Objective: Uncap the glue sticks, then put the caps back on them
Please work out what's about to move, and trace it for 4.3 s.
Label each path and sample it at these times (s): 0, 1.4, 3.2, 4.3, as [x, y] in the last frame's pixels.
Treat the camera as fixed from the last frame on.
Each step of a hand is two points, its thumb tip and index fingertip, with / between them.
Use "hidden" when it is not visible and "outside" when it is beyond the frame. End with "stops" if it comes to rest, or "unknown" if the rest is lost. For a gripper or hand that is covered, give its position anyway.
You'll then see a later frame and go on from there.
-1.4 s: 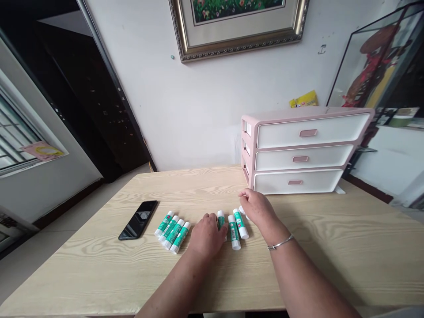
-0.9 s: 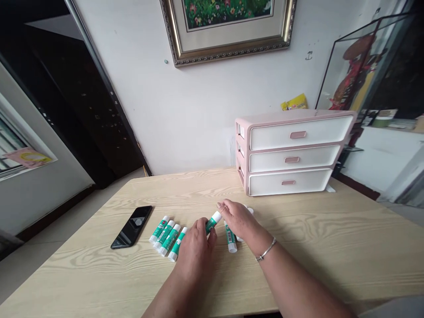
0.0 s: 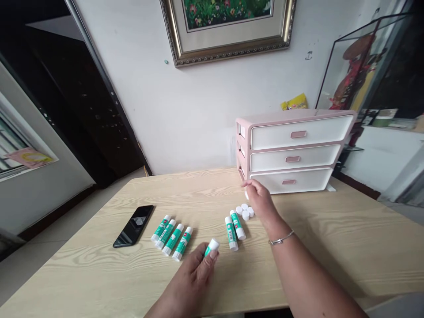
green and white glue stick: [210, 251] [181, 241] stops
green and white glue stick: [231, 233] [231, 230] [206, 248] hidden
white glue stick cap: [228, 220] [228, 220] [251, 192] hidden
left hand: [213, 248]/[214, 255] [233, 234]/[224, 233] [209, 247]/[212, 256] [213, 242]/[213, 231]
right hand: [250, 185]/[245, 184] [238, 195]/[236, 198] [248, 188]/[243, 189] unknown

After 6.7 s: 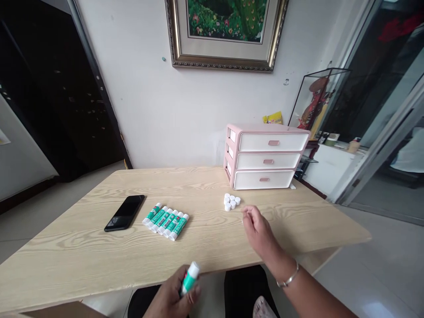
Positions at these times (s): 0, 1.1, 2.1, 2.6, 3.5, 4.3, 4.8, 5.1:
green and white glue stick: [152, 214] [152, 214] [172, 208] [182, 210] stops
green and white glue stick: [158, 217] [158, 217] [172, 217] [178, 216] [179, 222] [178, 221] [174, 219] [174, 219]
green and white glue stick: [162, 220] hidden hidden [175, 231] [174, 241] [174, 241] [172, 236] [172, 236]
green and white glue stick: [168, 223] hidden hidden [193, 225] [190, 232] stops
green and white glue stick: [173, 224] hidden hidden [198, 220] stops
green and white glue stick: [179, 227] [185, 223] [181, 225] [204, 217] stops
green and white glue stick: [189, 279] [195, 222] [199, 220] [203, 208] [203, 209] [204, 209] [200, 205] [200, 205]
left hand: [200, 281]/[198, 279] [187, 217]/[184, 210] [171, 224]/[179, 209] [179, 220]/[184, 205] [173, 220]/[175, 210] [177, 226]/[175, 218] [170, 192]/[176, 196] [162, 174]/[173, 202]
right hand: [244, 216]/[240, 214] [212, 229]/[207, 218] [208, 223]/[195, 218] [208, 221]/[196, 217] [205, 217]/[201, 209] [209, 215]/[205, 209] [199, 193]/[198, 198] [220, 165]/[217, 189]

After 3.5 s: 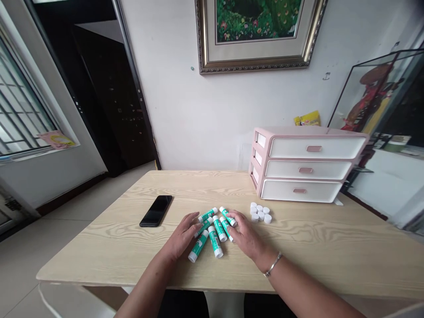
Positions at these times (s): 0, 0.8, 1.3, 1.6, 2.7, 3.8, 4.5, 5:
left hand: [198, 225]/[200, 214] [202, 232]/[200, 222] [198, 197]/[203, 201] [191, 178]/[201, 208] [185, 183]/[194, 210] [189, 184]/[196, 212] [192, 188]/[198, 218] [193, 192]/[199, 224]
right hand: [230, 225]/[226, 216] [234, 224]/[230, 216] [226, 200]/[225, 205] [250, 172]/[246, 199] [244, 177]/[244, 203] [247, 181]/[243, 207] [245, 183]/[242, 210] [244, 186]/[244, 214]

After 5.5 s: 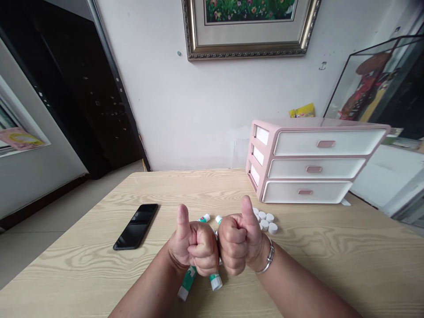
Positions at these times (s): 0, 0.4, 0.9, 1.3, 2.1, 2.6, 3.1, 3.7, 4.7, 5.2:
green and white glue stick: [202, 220] [202, 220] [202, 220] [202, 220] [202, 220] [202, 220] [202, 220] [208, 226] [203, 217] [221, 230]
white glue stick cap: hidden hidden hidden hidden hidden hidden [258, 229] [258, 229] [255, 222] [232, 219]
left hand: [181, 203]/[189, 247] [180, 204]/[189, 249] [182, 202]/[190, 246] [180, 204]/[190, 248] [177, 215]/[186, 262] [183, 208]/[189, 251] [194, 207]/[189, 215] [201, 224]/[199, 219] [202, 218]/[199, 212] [219, 230]/[222, 219]
right hand: [240, 195]/[245, 232] [242, 196]/[244, 234] [242, 195]/[243, 233] [242, 196]/[242, 235] [246, 205]/[246, 250] [241, 200]/[239, 239] [244, 193]/[248, 201] [261, 214]/[257, 215] [256, 226]/[255, 222] [233, 219]/[234, 216]

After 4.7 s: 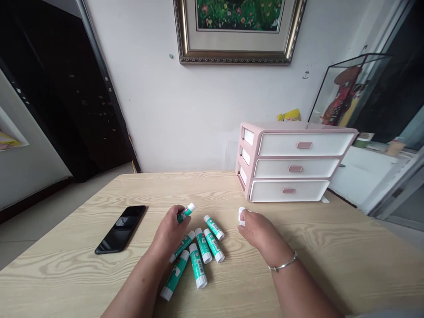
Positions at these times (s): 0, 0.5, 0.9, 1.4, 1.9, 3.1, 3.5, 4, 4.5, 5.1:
green and white glue stick: [185, 213] [200, 223] [203, 225] [197, 229] [177, 229] [166, 230] [160, 216] [153, 225] [159, 223] [150, 235]
white glue stick cap: [242, 220] [217, 216] [213, 220] [208, 223] [187, 216] [173, 215] [167, 210] [159, 221] [163, 218] [160, 220]
left hand: [189, 217]/[187, 212] [206, 228]/[209, 218] [206, 232]/[211, 226] [208, 233]/[214, 229] [191, 212]/[189, 230] [176, 207]/[178, 228] [174, 207]/[167, 222] [164, 219]/[153, 228] [171, 215]/[165, 215] [188, 239]/[187, 240]
right hand: [243, 224]/[241, 221] [218, 217]/[220, 214] [216, 221]/[216, 216] [210, 225]/[210, 219] [224, 213]/[222, 209] [223, 210]/[221, 214] [241, 200]/[239, 200] [245, 213]/[242, 209] [243, 217]/[240, 212] [242, 218]/[239, 214]

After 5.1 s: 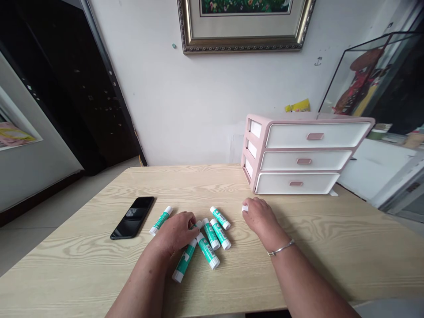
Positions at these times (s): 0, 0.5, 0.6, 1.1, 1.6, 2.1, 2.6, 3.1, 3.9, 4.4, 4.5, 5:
green and white glue stick: [193, 229] [193, 228] [194, 227] [199, 213] [208, 216] [207, 218] [200, 215] [180, 217] [178, 216] [181, 214] [179, 214] [176, 215]
white glue stick cap: [245, 208] [241, 209] [241, 210] [221, 205] [217, 208] [213, 211] [205, 208] [182, 207] [178, 207] [185, 210] [183, 210] [179, 211]
left hand: [195, 228]/[195, 229] [195, 230]/[193, 230] [196, 228]/[193, 230] [205, 213]/[205, 212] [212, 220]/[214, 216] [215, 222]/[217, 219] [209, 217]/[207, 221] [182, 201]/[184, 223] [179, 199]/[181, 220] [186, 213]/[179, 220] [183, 216]/[178, 219] [173, 218]/[172, 216]
right hand: [248, 210]/[244, 206] [243, 211]/[240, 208] [242, 211]/[239, 208] [222, 205]/[222, 201] [221, 209]/[219, 203] [215, 216]/[212, 205] [221, 211]/[218, 203] [221, 209]/[219, 210] [223, 207]/[220, 210] [242, 194]/[240, 193] [248, 191]/[246, 190] [254, 197]/[251, 192]

